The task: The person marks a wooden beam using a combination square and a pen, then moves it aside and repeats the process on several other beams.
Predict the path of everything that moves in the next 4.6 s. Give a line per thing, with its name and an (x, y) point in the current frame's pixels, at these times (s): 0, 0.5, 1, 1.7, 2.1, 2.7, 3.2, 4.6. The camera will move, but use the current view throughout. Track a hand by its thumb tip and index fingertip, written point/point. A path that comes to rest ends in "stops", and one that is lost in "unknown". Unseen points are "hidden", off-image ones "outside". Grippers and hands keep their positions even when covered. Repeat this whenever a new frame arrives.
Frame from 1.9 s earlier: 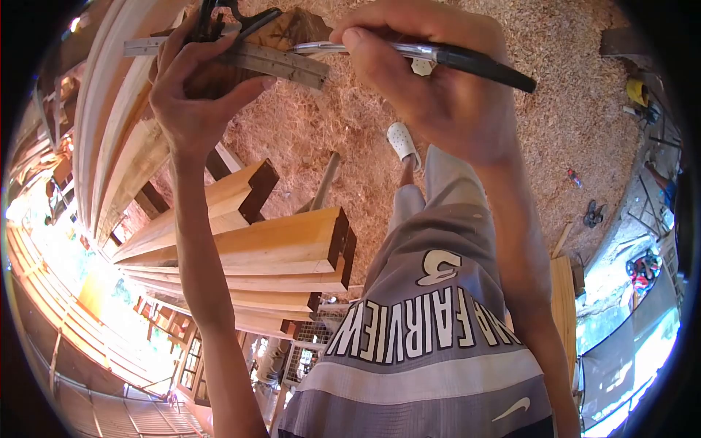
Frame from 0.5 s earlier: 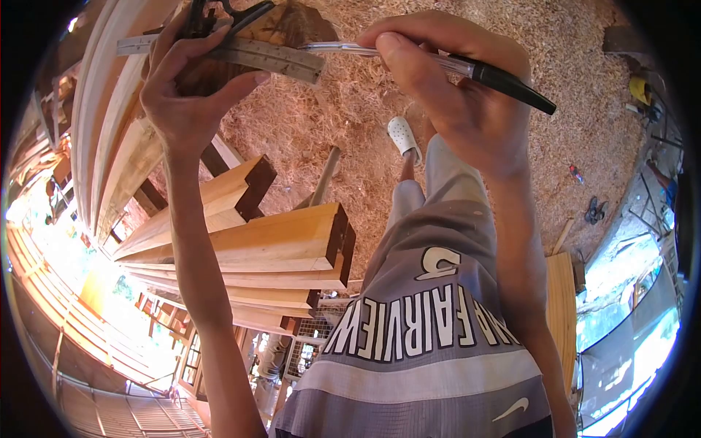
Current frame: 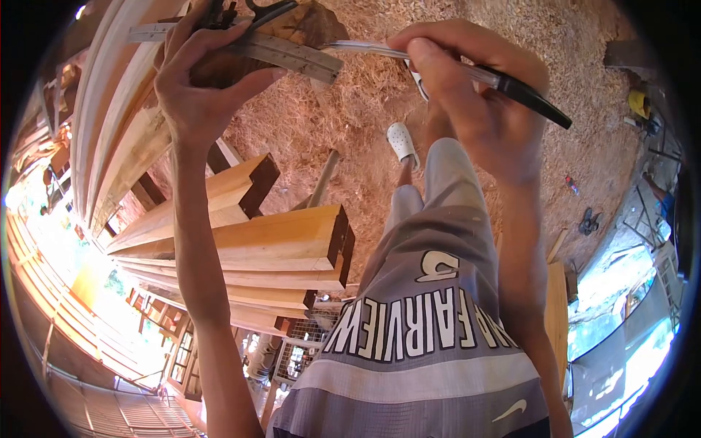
clear ballpoint pen with black cap: (458, 66) (409, 17) (363, 0) outside outside (356, 79) (362, 65) (428, 12)
right hand: (429, 47)/(402, 41) (339, 17)/(346, 12) (284, 13)/(299, 15) (347, 38)/(388, 51) (326, 3)/(360, 31) (342, 91)/(346, 105) (329, 75)/(326, 97) outside/(361, 4)

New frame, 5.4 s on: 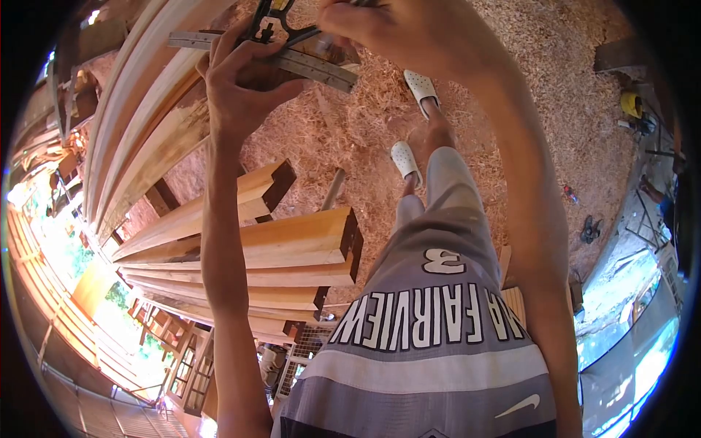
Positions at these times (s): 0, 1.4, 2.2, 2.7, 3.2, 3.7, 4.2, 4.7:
metal combination square with black head: (268, 48) (274, 46) (503, 9) (536, 20) outside (413, 47) (285, 77) (369, 111)
clear ballpoint pen with black cap: (356, 9) (431, 30) (554, 18) (570, 19) outside outside outside (367, 51)
long wide golden wooden beam: (166, 148) (166, 148) (155, 162) (197, 169) (198, 165) (209, 167) stops
left hand: (300, 81)/(281, 45) (299, 87)/(282, 52) (314, 44)/(303, 82) (344, 103)/(336, 106) (345, 93)/(345, 97) (389, 79)/(369, 52) (270, 52)/(289, 69) (412, 106)/(397, 84)
right hand: (325, 24)/(362, 41) (390, 18)/(386, 16) (533, 8)/(529, 14) (556, 15)/(560, 27) outside (405, 3)/(419, 14) outside (458, 52)/(437, 25)

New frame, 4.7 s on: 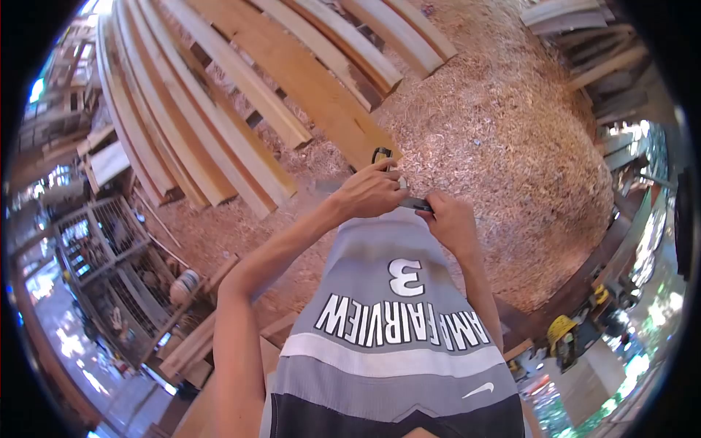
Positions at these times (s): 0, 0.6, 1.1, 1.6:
metal combination square with black head: (381, 188) (397, 168) (381, 142) (369, 157)
clear ballpoint pen with black cap: (409, 181) (369, 199) (354, 176) (339, 197)
left hand: (392, 205)/(398, 195) (368, 144)/(381, 133) (367, 138)/(382, 139) (347, 154)/(378, 147)
right hand: (422, 213)/(429, 202) (365, 187)/(355, 187) (353, 165)/(338, 164) (339, 184)/(329, 180)

